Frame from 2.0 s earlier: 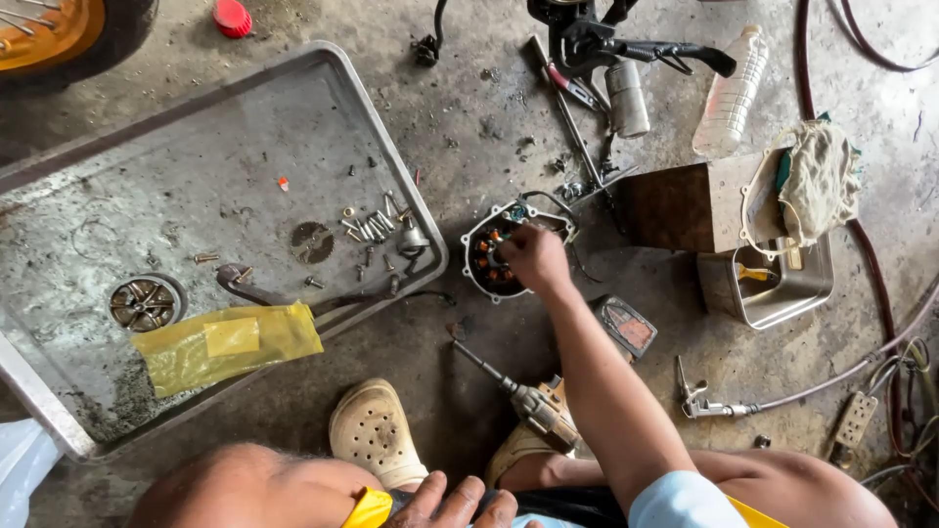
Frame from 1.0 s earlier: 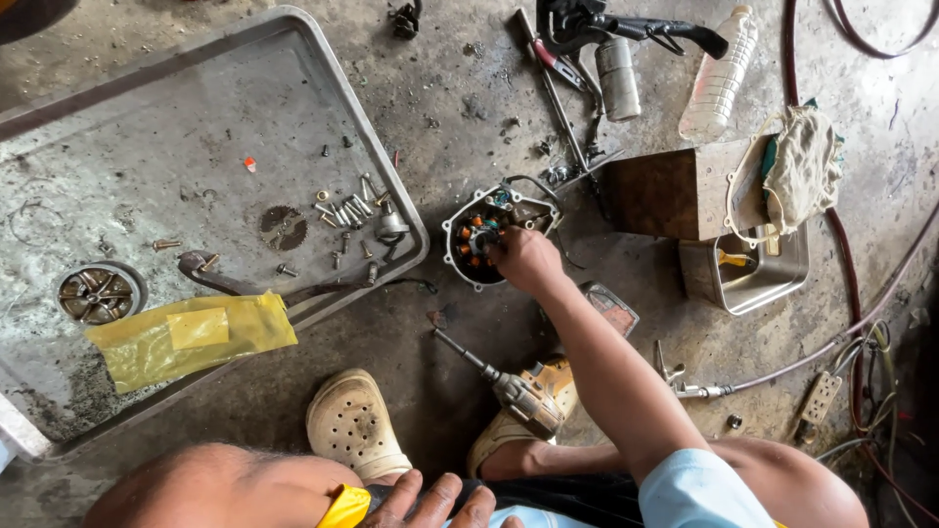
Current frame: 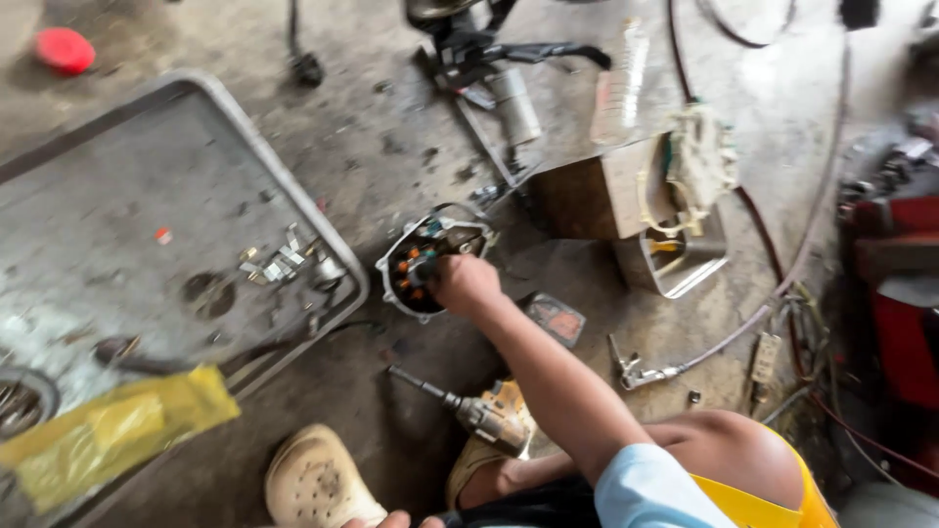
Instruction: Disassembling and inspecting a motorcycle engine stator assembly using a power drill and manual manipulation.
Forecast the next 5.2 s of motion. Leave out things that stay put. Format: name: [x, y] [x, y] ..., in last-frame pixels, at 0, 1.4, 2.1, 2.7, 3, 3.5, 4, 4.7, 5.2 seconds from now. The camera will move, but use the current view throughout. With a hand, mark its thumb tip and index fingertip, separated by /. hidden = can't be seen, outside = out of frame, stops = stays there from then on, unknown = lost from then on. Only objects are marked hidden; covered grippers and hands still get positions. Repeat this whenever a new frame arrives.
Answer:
engine cover with stator coils: [430, 264] [430, 262] [427, 263] [428, 262] [434, 260] [435, 255] [438, 251] [447, 249] [452, 248]
left hand: [492, 525]/[506, 506] [422, 301]/[404, 243] [424, 303]/[397, 254] [429, 299]/[401, 254] [433, 295]/[408, 249] [433, 290]/[406, 247] [442, 296]/[418, 231] [444, 279]/[420, 231] [449, 284]/[422, 234]
right hand: [428, 281]/[442, 274] [446, 286]/[441, 240] [444, 284]/[439, 243] [447, 286]/[437, 246] [450, 288]/[440, 247] [449, 278]/[440, 241] [444, 284]/[438, 239] [469, 271]/[446, 229] [460, 262]/[449, 225]

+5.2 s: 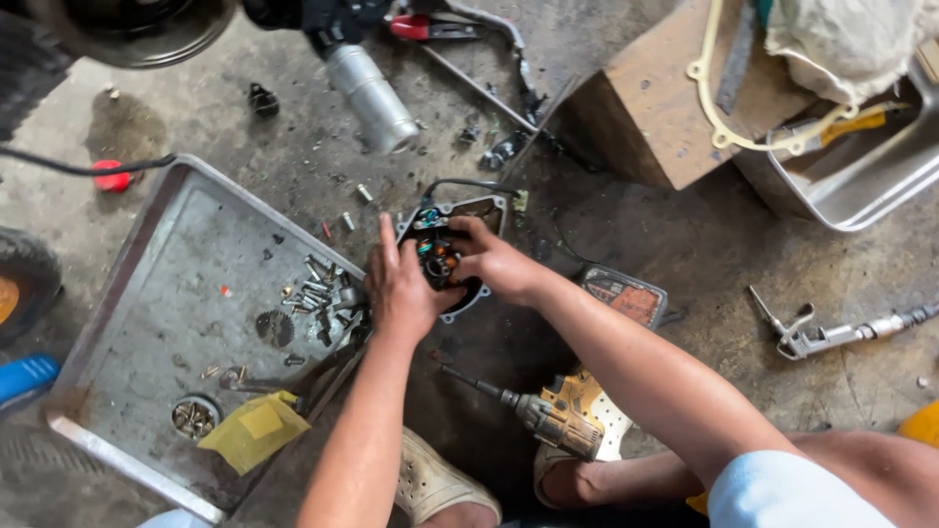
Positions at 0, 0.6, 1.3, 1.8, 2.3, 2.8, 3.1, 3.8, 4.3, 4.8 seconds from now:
left hand: [461, 292]/[418, 243] [460, 311]/[415, 263] [432, 315]/[428, 263] [411, 274]/[417, 273] [408, 272]/[415, 266] [405, 274]/[411, 269] [406, 278]/[413, 270] [424, 324]/[427, 259] [450, 310]/[407, 277] [448, 307]/[428, 252]
right hand: [453, 275]/[448, 223] [458, 269]/[445, 234] [451, 306]/[445, 233] [455, 300]/[429, 240] [450, 291]/[443, 231] [468, 303]/[437, 241] [461, 304]/[435, 241] [472, 306]/[437, 243] [475, 296]/[442, 244] [481, 302]/[435, 243]

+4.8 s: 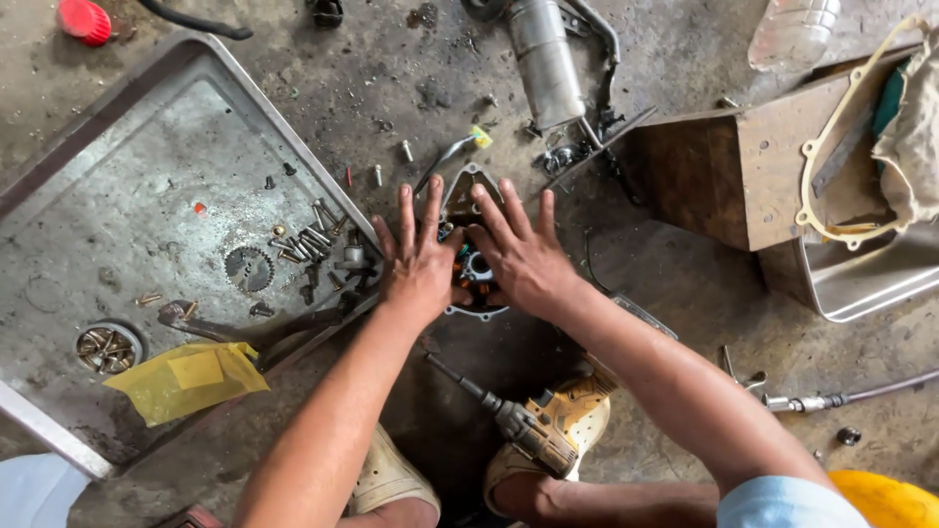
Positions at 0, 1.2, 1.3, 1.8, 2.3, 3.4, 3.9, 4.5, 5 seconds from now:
left hand: [464, 299]/[460, 236] [462, 312]/[462, 252] [460, 306]/[461, 250] [448, 288]/[460, 247] [445, 286]/[460, 246] [449, 252]/[456, 239] [440, 270]/[475, 229] [474, 307]/[460, 237] [471, 307]/[460, 243]
right hand: [498, 303]/[473, 229] [509, 306]/[482, 241] [507, 304]/[482, 240] [506, 299]/[496, 235] [491, 305]/[498, 241] stops

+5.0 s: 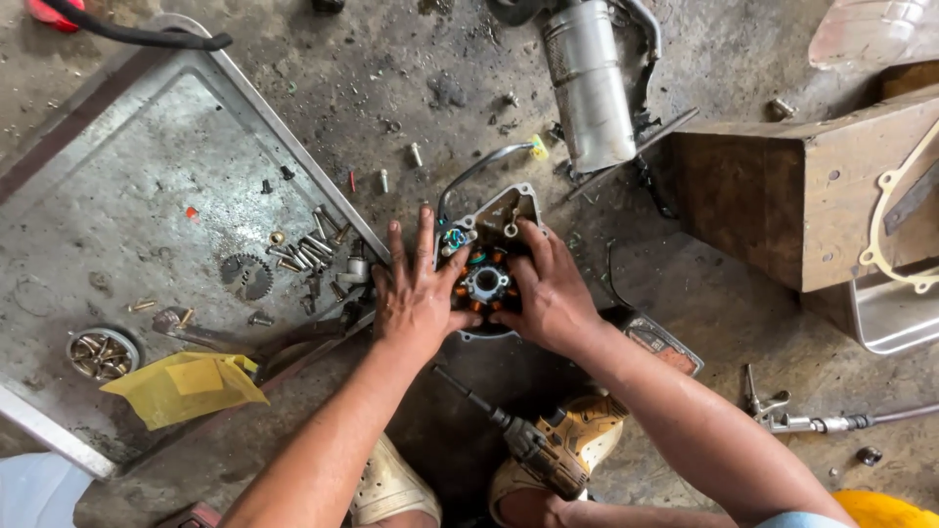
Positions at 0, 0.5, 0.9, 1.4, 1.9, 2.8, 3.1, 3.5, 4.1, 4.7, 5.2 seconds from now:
engine cover with stator coils: [490, 265] [490, 268] [490, 271] [493, 264] [494, 264] [494, 263] [491, 263] [493, 263] [494, 265] [471, 292] [498, 274]
short silver bolt: [415, 154] [415, 154] [415, 154] [415, 154] [415, 154] [415, 154] [415, 154] [415, 154] [415, 154] [458, 212] [498, 266]
left hand: [477, 324]/[466, 256] [465, 321]/[470, 250] [465, 324]/[465, 256] [470, 314]/[467, 257] [478, 319]/[464, 258] [495, 323]/[472, 254] [473, 319]/[470, 251] [449, 283]/[467, 253] [463, 319]/[473, 257] [465, 382]/[456, 332] [500, 323]/[486, 264]
right hand: [494, 321]/[509, 261] [491, 326]/[510, 261] [494, 327]/[502, 250] [487, 333]/[491, 247] [511, 319]/[502, 245] [503, 314]/[497, 248] [498, 323]/[497, 249] [497, 322]/[499, 247] [497, 322]/[500, 247] [416, 140]/[431, 120] [503, 274]/[498, 267]

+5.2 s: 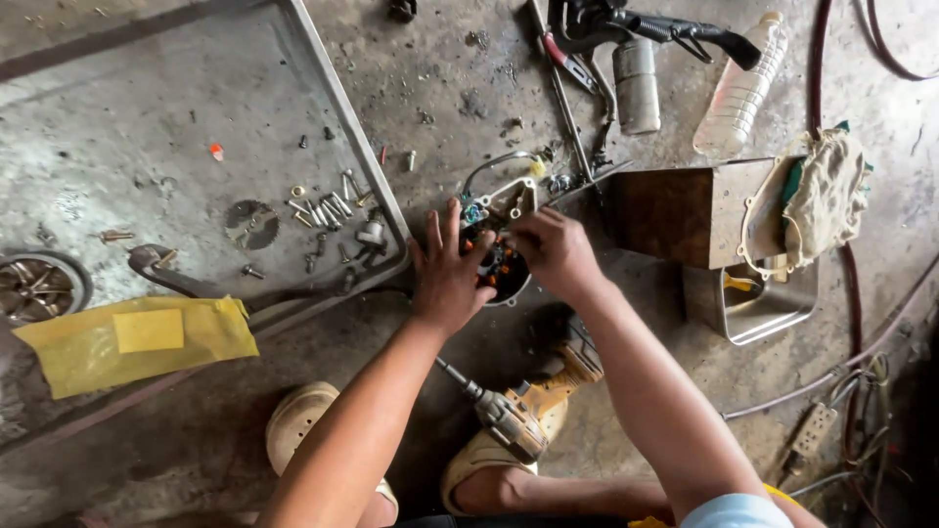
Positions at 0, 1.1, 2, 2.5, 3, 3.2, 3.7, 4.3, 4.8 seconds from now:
engine cover with stator coils: [497, 246] [495, 237] [495, 233] [493, 235] [502, 232] [500, 229] [492, 241] [488, 270] [495, 269]
short silver bolt: [411, 160] [411, 160] [411, 160] [411, 160] [411, 160] [411, 160] [411, 160] [544, 251] outside
left hand: [490, 292]/[491, 234] [471, 264]/[485, 233] [476, 282]/[486, 226] [480, 288]/[488, 228] [483, 290]/[488, 228] [479, 289]/[483, 229] [482, 282]/[475, 220] [476, 246]/[457, 203] [471, 222]/[473, 203]
right hand: [511, 238]/[510, 230] [501, 260]/[511, 258] [475, 274]/[501, 254] [498, 260]/[504, 255] [495, 260]/[502, 262] [496, 266]/[510, 250] [491, 225]/[502, 223] [436, 180]/[426, 171] outside

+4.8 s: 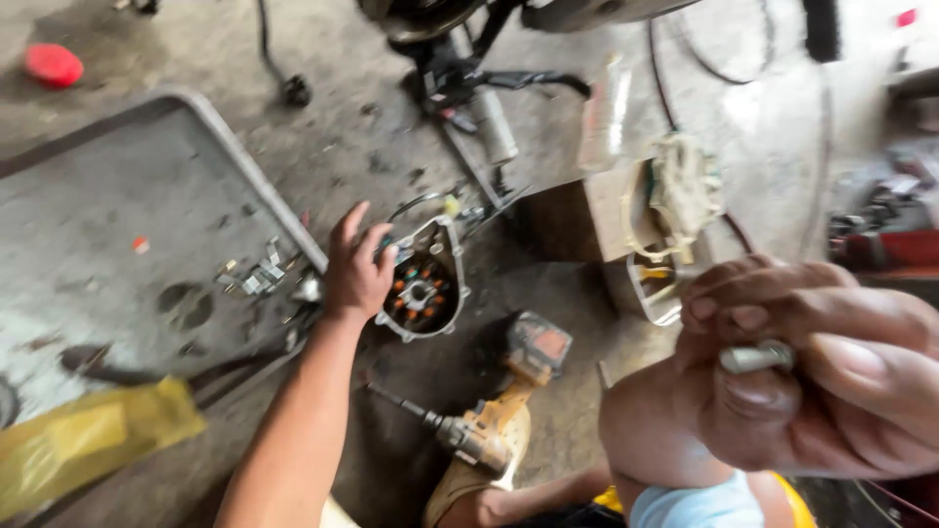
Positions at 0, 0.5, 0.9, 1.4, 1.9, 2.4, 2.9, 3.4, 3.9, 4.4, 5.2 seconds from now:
engine cover with stator coils: [421, 282] [422, 271] [418, 262] [418, 259] [426, 256] [417, 262] [419, 258] [420, 274] [423, 276] [428, 286] hidden
short silver bolt: [754, 358] [422, 281] [422, 278] hidden hidden hidden hidden hidden hidden hidden hidden
left hand: [390, 244]/[388, 227] [406, 308]/[399, 263] [400, 306]/[398, 263] [400, 301]/[397, 262] [395, 289]/[401, 267] [386, 296]/[393, 271] [387, 278]/[398, 269] [388, 291]/[402, 266] [425, 295]/[405, 270] [439, 304]/[412, 258] unknown
right hand: [755, 373]/[745, 351] [433, 283]/[427, 275] [426, 282]/[426, 277] [404, 284]/[407, 280] [409, 287]/[417, 279] [399, 279]/[412, 278] [402, 276]/[412, 272] [443, 259]/[450, 258] [419, 303]/[432, 262] [426, 311]/[429, 266] unknown

